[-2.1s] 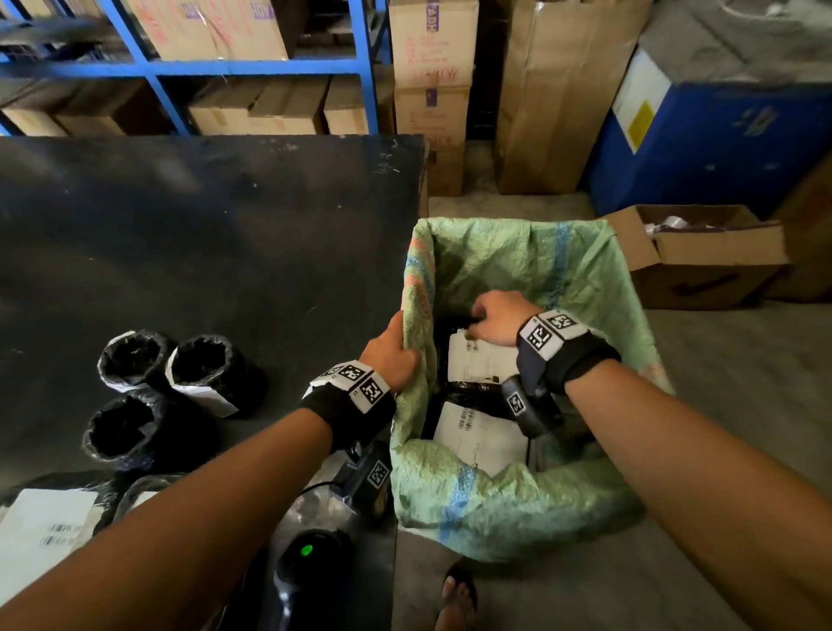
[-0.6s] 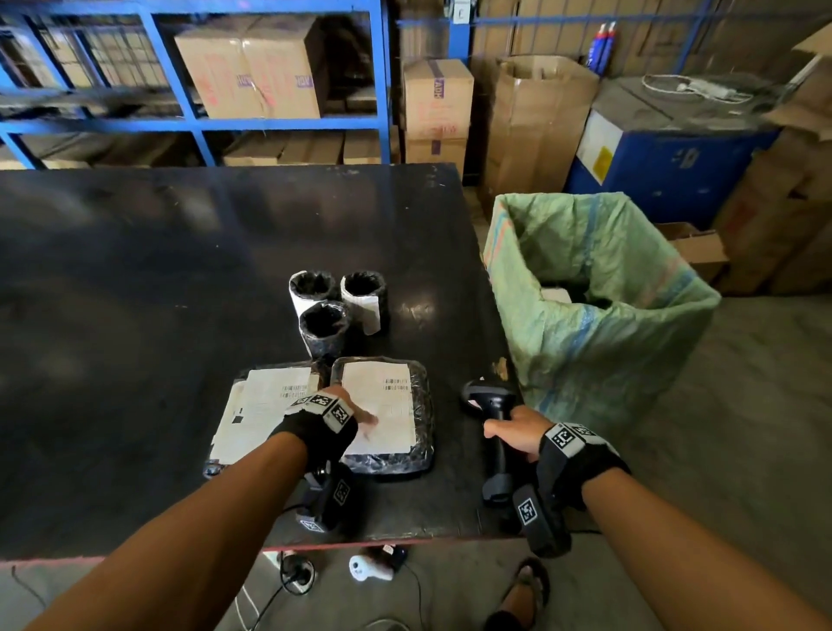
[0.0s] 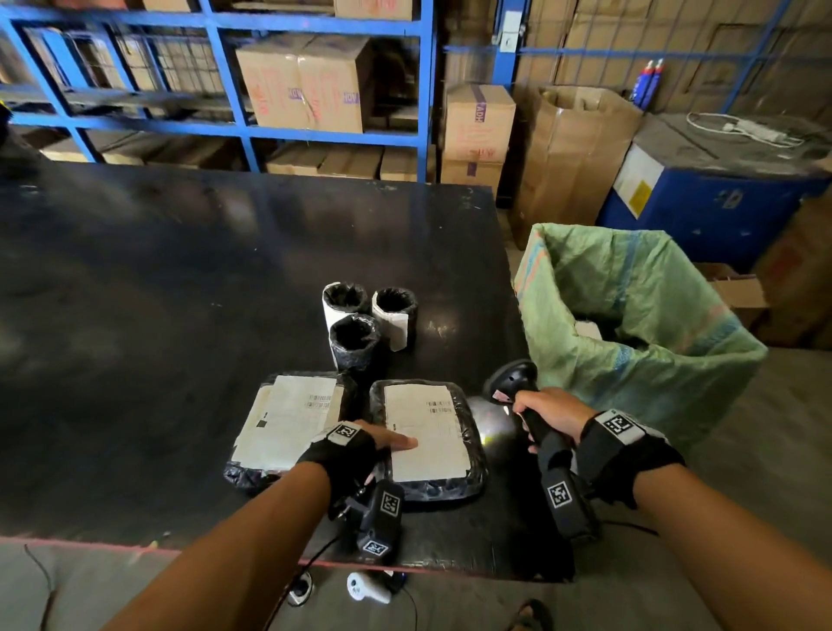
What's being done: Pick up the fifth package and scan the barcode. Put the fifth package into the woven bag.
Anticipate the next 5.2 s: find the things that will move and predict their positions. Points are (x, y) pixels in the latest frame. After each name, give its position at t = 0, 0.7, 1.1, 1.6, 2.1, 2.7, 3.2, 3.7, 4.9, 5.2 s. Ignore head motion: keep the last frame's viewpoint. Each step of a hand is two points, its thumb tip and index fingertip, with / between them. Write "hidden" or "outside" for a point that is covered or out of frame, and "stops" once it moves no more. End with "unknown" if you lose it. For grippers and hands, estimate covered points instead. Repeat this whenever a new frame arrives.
black handheld barcode scanner: (526, 406) (537, 243) (555, 115) (523, 383) (508, 426) (504, 433) stops
rounded black package with white label: (426, 437) (422, 281) (412, 142) (361, 293) (350, 329) (560, 228) (662, 237) (578, 309) (590, 320) (590, 320)
left hand: (415, 446)/(397, 447) (428, 292)/(403, 279) (409, 166)/(390, 149) (365, 301)/(349, 290) (348, 335)/(335, 321) (567, 234)/(530, 239) (608, 268)/(556, 272) (566, 306)/(545, 296) (546, 301)/(523, 297) (432, 314)/(420, 321)
right hand: (516, 412)/(521, 421) (523, 256)/(527, 260) (536, 128)/(539, 138) (515, 405)/(517, 406) (491, 438)/(507, 437) (596, 258)/(575, 274) (662, 230)/(681, 219) (585, 301)/(595, 304) (596, 249)/(599, 248) (533, 308)/(538, 297)

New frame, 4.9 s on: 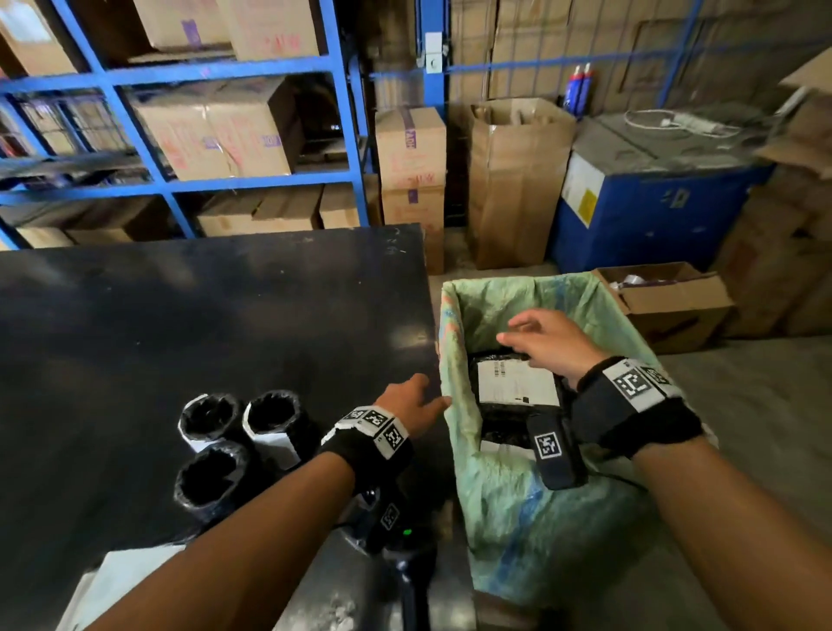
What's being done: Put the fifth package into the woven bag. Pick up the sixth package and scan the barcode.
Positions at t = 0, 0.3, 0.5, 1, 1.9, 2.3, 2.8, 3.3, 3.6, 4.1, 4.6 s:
black handheld barcode scanner: (412, 572) (412, 572) (412, 572) (426, 574) (372, 465) (198, 252) (51, 197) (59, 280) (366, 429) (417, 594) (407, 606)
flat black package with large overhanging label: (123, 582) (123, 582) (123, 582) (146, 619) (143, 534) (135, 345) (128, 272) (88, 295) (85, 389) (132, 596) (259, 530)
left hand: (448, 398)/(427, 388) (297, 444)/(289, 449) (188, 502)/(184, 496) (137, 582)/(100, 581) (134, 514)/(149, 483) (127, 315)/(111, 304) (115, 245)/(110, 229) (73, 250)/(105, 233) (94, 339)/(90, 316) (154, 540)/(123, 522) (273, 482)/(263, 455)
right hand: (494, 333)/(502, 324) (410, 435)/(421, 413) (390, 518)/(412, 490) (384, 575)/(438, 521) (347, 477)/(345, 477) (175, 264)/(180, 279) (26, 228)/(52, 242) (38, 310)/(52, 329) (344, 440)/(337, 466) (389, 609)/(409, 606) (400, 526)/(446, 513)

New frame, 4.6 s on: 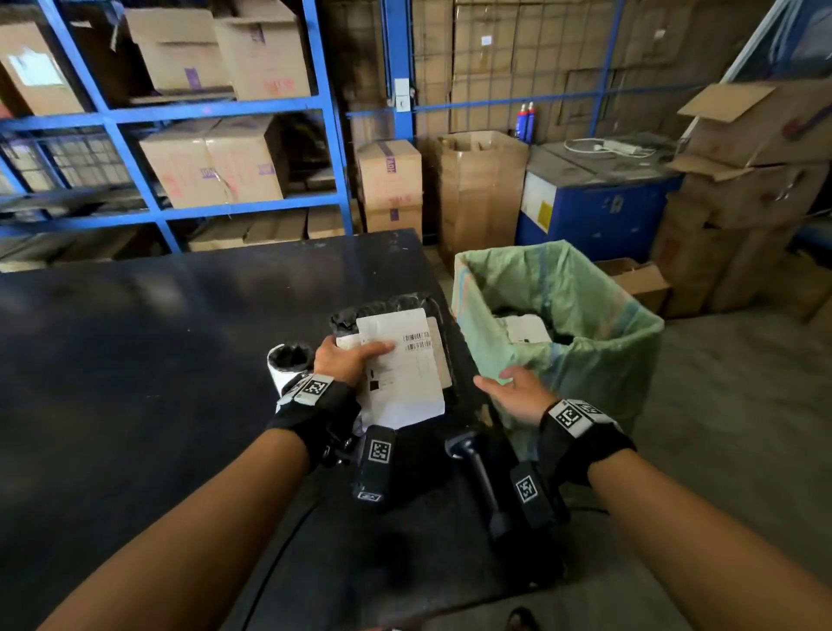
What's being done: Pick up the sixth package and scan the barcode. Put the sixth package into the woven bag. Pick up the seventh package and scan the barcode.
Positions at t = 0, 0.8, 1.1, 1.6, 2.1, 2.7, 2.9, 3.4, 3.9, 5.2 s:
black handheld barcode scanner: (478, 475) (478, 475) (478, 475) (478, 475) (478, 475) (478, 475) (478, 475) (478, 466) (479, 437) (391, 305)
flat black package with large overhanging label: (397, 364) (577, 220) (541, 307) (527, 374) (538, 366) (537, 349) stops
black cylindrical package with white label: (310, 403) (310, 403) (310, 403) (310, 403) (310, 403) (310, 403) (311, 400) (313, 394) (326, 379) (351, 329)
left hand: (397, 340)/(375, 341) (518, 283)/(480, 275) (496, 327)/(473, 315) (489, 333)/(474, 317) (490, 333)/(476, 315) (412, 333)/(403, 332) (345, 369)/(337, 367) (325, 414)/(323, 398) (320, 359)/(321, 366) (356, 292)/(340, 305)
right hand: (474, 376)/(497, 380) (580, 229)/(582, 224) (532, 303)/(534, 302) (530, 368)/(535, 372) (538, 344)/(539, 345) (465, 299)/(469, 303) (449, 364)/(469, 373) (451, 452)/(482, 431) (462, 438)/(469, 437) (388, 321)/(401, 325)

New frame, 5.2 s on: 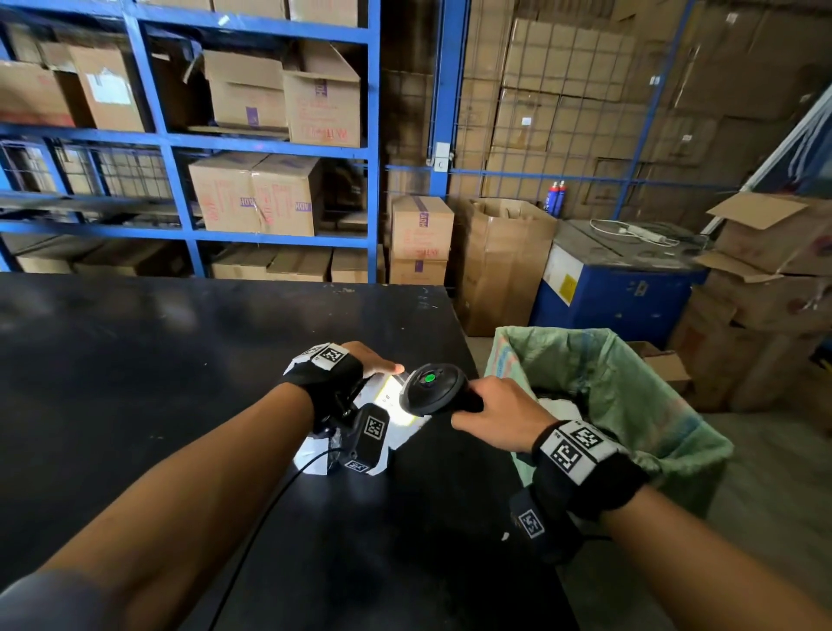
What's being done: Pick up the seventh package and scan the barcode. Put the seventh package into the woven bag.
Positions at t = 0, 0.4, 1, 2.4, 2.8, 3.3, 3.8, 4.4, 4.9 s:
black handheld barcode scanner: (452, 394) (459, 400) (472, 386) (498, 543) (498, 543) (498, 543) (498, 543) (498, 543) (502, 536)
black cylindrical package with white label: (394, 406) (406, 418) (386, 396) (457, 427) (572, 351) (570, 389) (554, 399) (566, 390) (566, 390)
left hand: (407, 367)/(384, 375) (404, 387)/(403, 386) (397, 366)/(391, 367) (463, 395)/(462, 392) (554, 319)/(553, 330) (533, 409)/(518, 387) (541, 405)/(523, 389) (440, 399)/(424, 398) (362, 448)/(367, 437)
right hand: (450, 415)/(464, 421) (462, 418)/(476, 427) (470, 405)/(481, 417) (506, 463)/(522, 439) (583, 351)/(599, 321) (571, 387)/(588, 354) (552, 393)/(564, 369) (541, 377)/(544, 374) (489, 537)/(512, 508)

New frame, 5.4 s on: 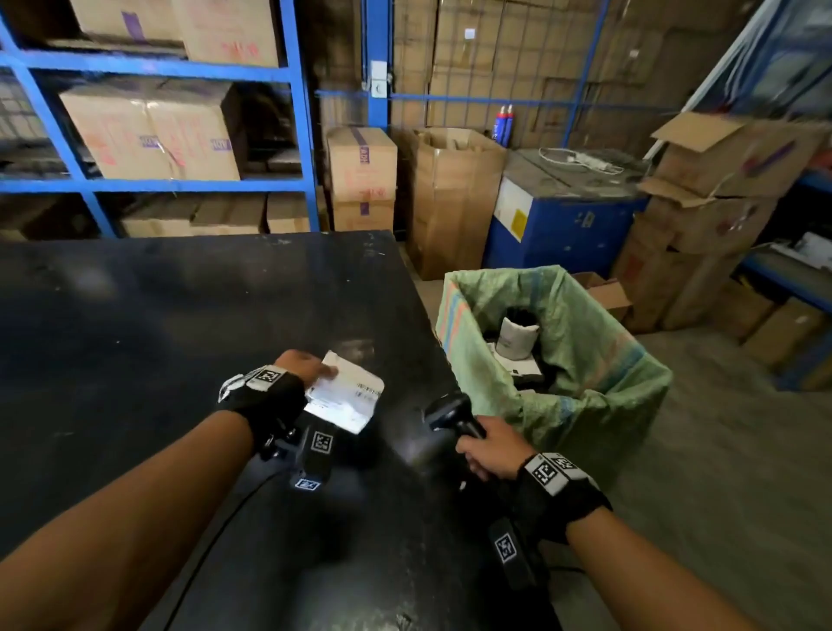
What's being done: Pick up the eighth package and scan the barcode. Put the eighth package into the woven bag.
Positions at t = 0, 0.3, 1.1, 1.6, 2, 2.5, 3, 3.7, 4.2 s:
black handheld barcode scanner: (462, 424) (471, 323) (455, 291) (445, 294) (447, 369) (447, 458) (453, 469) stops
black cylindrical package with white label: (345, 392) (355, 333) (359, 275) (352, 283) (340, 313) (339, 375) (441, 309) (512, 283) (477, 312)
left hand: (334, 374)/(328, 379) (335, 313)/(335, 320) (344, 276)/(333, 278) (338, 279)/(324, 284) (328, 308)/(310, 311) (335, 370)/(320, 366) (422, 292)/(416, 290) (486, 331)/(463, 325) (500, 338)/(474, 333)
right hand: (457, 445)/(461, 447) (454, 337)/(461, 341) (432, 297)/(437, 307) (424, 301)/(432, 311) (432, 384)/(439, 388) (431, 469)/(444, 485) (472, 326)/(492, 288) (521, 290)/(514, 255) (471, 315)/(466, 288)

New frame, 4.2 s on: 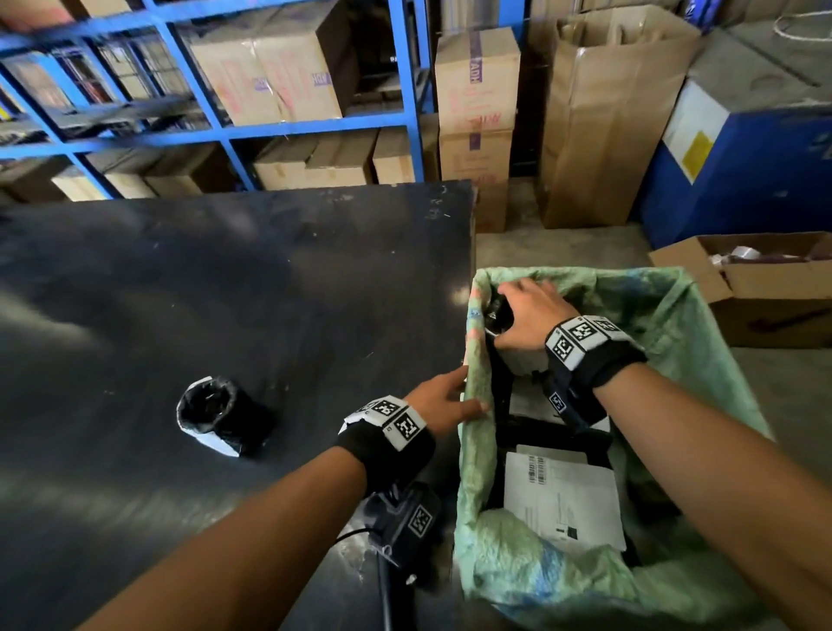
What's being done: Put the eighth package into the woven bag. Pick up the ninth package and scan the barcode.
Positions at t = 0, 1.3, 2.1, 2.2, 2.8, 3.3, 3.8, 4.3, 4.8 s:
black handheld barcode scanner: (393, 579) (393, 579) (388, 549) (392, 548) (398, 539) (382, 542) (286, 483) (175, 468) (146, 454)
black cylindrical package with white label: (512, 332) (514, 358) (477, 378) stops
black cylindrical package with white label: (218, 415) (218, 415) (217, 417) (218, 418) (225, 432) (236, 449) (258, 352) (263, 324) (267, 303)
left hand: (493, 407)/(485, 372) (476, 398)/(460, 372) (197, 440)/(214, 411) (188, 441)/(216, 413) (199, 448)/(228, 435) (214, 432)/(221, 423) (220, 332)/(210, 354) (218, 289)/(218, 319) (218, 281)/(246, 296)
right hand: (490, 342)/(502, 294) (488, 341)/(499, 316) (373, 550)/(419, 526) (376, 556)/(422, 535) (389, 561)/(427, 538) (373, 567)/(376, 566) (296, 473)/(285, 478) (205, 469)/(200, 480) (181, 460)/(177, 467)

